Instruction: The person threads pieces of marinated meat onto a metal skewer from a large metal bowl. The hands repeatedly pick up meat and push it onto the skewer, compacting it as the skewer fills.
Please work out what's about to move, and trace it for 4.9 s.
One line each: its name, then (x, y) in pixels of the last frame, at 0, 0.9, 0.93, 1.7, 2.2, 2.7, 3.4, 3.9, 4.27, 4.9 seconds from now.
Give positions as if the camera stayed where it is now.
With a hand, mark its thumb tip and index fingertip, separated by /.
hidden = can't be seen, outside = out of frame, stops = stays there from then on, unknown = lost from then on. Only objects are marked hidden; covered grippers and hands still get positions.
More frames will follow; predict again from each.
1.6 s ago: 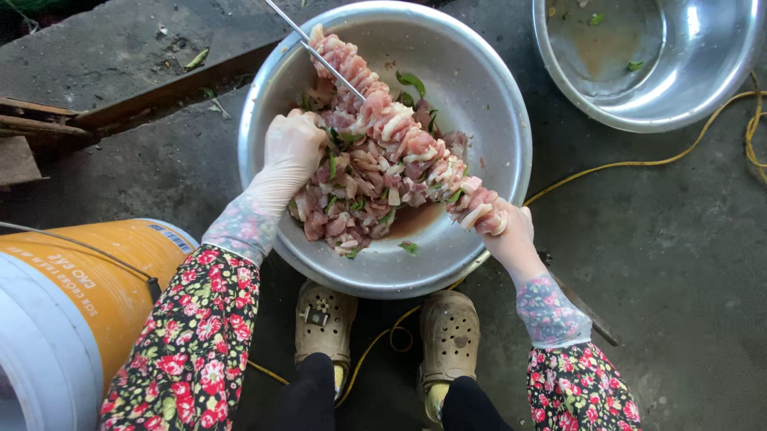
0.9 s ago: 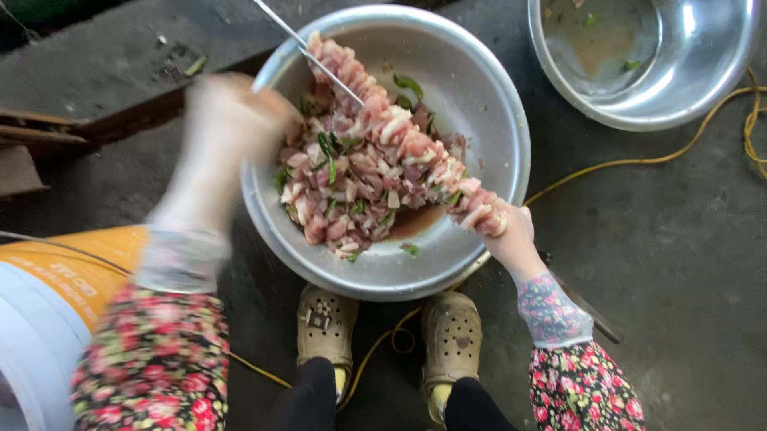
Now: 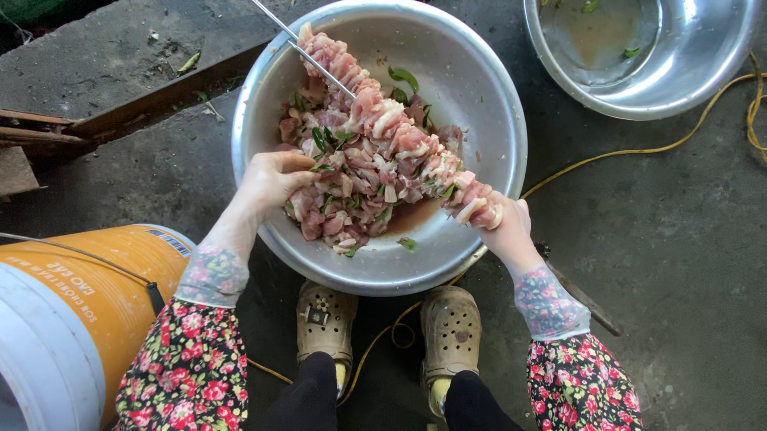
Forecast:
piece of raw meat: hidden (324, 153) (324, 144) (306, 40) (294, 53) hidden hidden hidden hidden hidden
piece of raw meat: hidden hidden hidden hidden hidden hidden hidden hidden (299, 105) (311, 82)
left hand: (312, 176)/(312, 165) (321, 157)/(319, 151) (318, 151)/(316, 144) (300, 49)/(304, 27) (280, 38)/(283, 24) (337, 76)/(352, 76) (309, 150)/(312, 146) (321, 165)/(321, 164) (296, 97)/(299, 91) (315, 82)/(329, 63)

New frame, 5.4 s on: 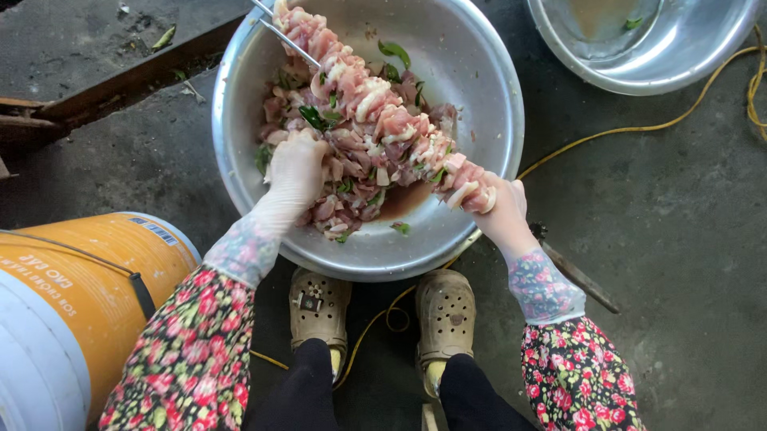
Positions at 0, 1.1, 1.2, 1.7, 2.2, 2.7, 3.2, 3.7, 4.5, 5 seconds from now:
piece of raw meat: hidden hidden hidden (280, 76) (288, 45) hidden hidden hidden hidden hidden
piece of raw meat: hidden hidden hidden hidden hidden hidden (296, 89) (269, 25) (326, 62) hidden
left hand: (322, 162)/(321, 158) (286, 126)/(279, 120) (307, 126)/(304, 121) (271, 54)/(280, 50) (284, 23)/(293, 15) (324, 114)/(325, 108) (285, 86)/(292, 72) (256, 8)/outside (305, 80)/(317, 58) (314, 109)/(314, 98)

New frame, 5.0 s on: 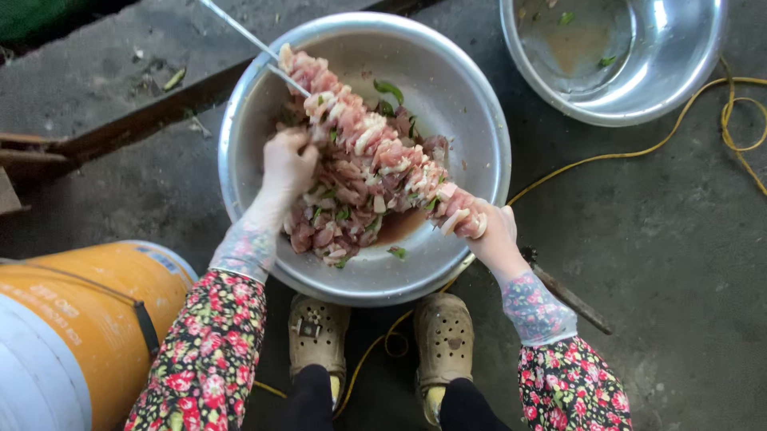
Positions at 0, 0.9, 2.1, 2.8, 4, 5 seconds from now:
left hand: (313, 144)/(313, 133) (269, 79)/(285, 70) (315, 164)/(318, 160) (298, 152)/(301, 141) (279, 123)/(281, 131) (298, 193)/(303, 180)

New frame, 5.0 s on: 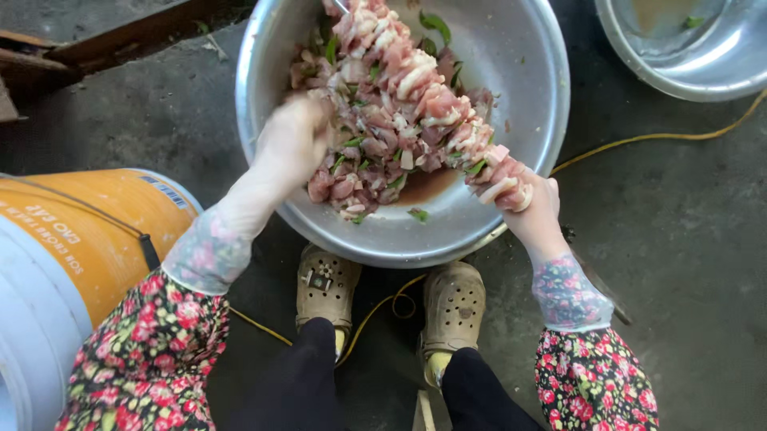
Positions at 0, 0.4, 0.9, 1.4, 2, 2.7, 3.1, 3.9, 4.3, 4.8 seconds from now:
piece of raw meat: hidden (318, 129) outside outside hidden hidden hidden hidden hidden hidden
left hand: (322, 132)/(329, 118) (311, 125)/(316, 124) outside outside outside (326, 166)/(331, 160) outside (330, 156)/(339, 149) (325, 162)/(329, 155) (325, 165)/(324, 164)

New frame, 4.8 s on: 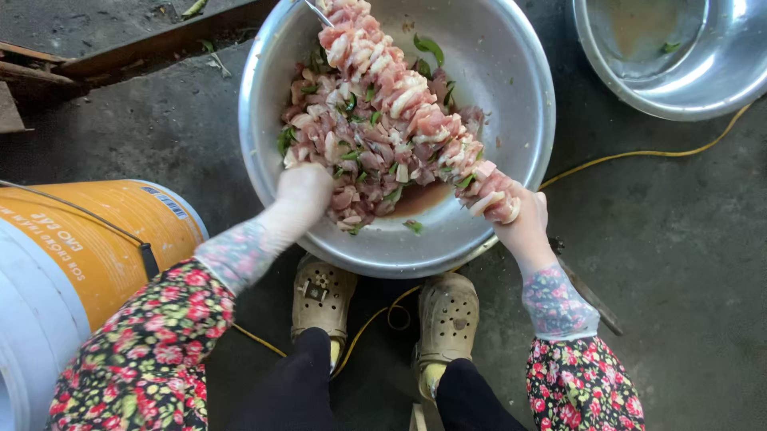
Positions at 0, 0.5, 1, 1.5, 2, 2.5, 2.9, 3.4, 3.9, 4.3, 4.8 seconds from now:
piece of raw meat: hidden hidden hidden (300, 62) (315, 13) hidden hidden hidden hidden hidden hidden
piece of raw meat: hidden hidden hidden hidden hidden hidden hidden hidden hidden (312, 86) (303, 44)
left hand: (319, 184)/(318, 183) (325, 111)/(317, 91) (337, 107)/(330, 88) (309, 67)/(304, 45) (312, 2)/outside (335, 67)/(342, 29) (299, 167)/(299, 166) (341, 193)/(344, 193) (325, 104)/(335, 96) (316, 70)/(328, 69) (295, 36)/(308, 37)

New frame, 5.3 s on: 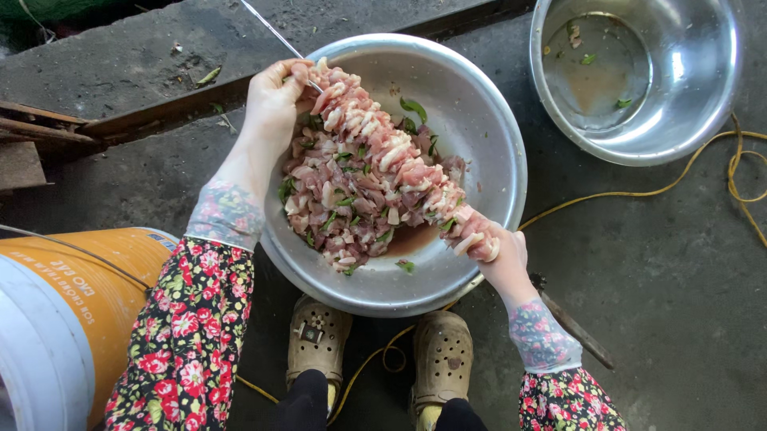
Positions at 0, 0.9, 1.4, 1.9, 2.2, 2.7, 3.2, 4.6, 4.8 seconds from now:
metal skewer loaded with meat: (400, 159) (391, 161) (418, 148) (410, 155) (408, 157) (411, 154) (408, 150) (401, 154) (401, 153)
piece of raw meat: hidden hidden hidden hidden hidden hidden (308, 166) (310, 68) (312, 71)
left hand: (305, 64)/(316, 64) (372, 115)/(372, 119) (384, 146)/(390, 146) (371, 253)/(377, 240) (327, 279)/(340, 252) (332, 198)/(329, 191) (302, 170)/(309, 153) (314, 75)/(319, 54) (317, 70)/(323, 58)
right hand: (468, 249)/(470, 233) (461, 251)/(461, 233) (482, 238)/(479, 229) (480, 245)/(482, 237) (477, 242)/(480, 235) (477, 243)/(481, 237) (478, 243)/(482, 233) (476, 247)/(483, 237) (476, 250)/(481, 238)

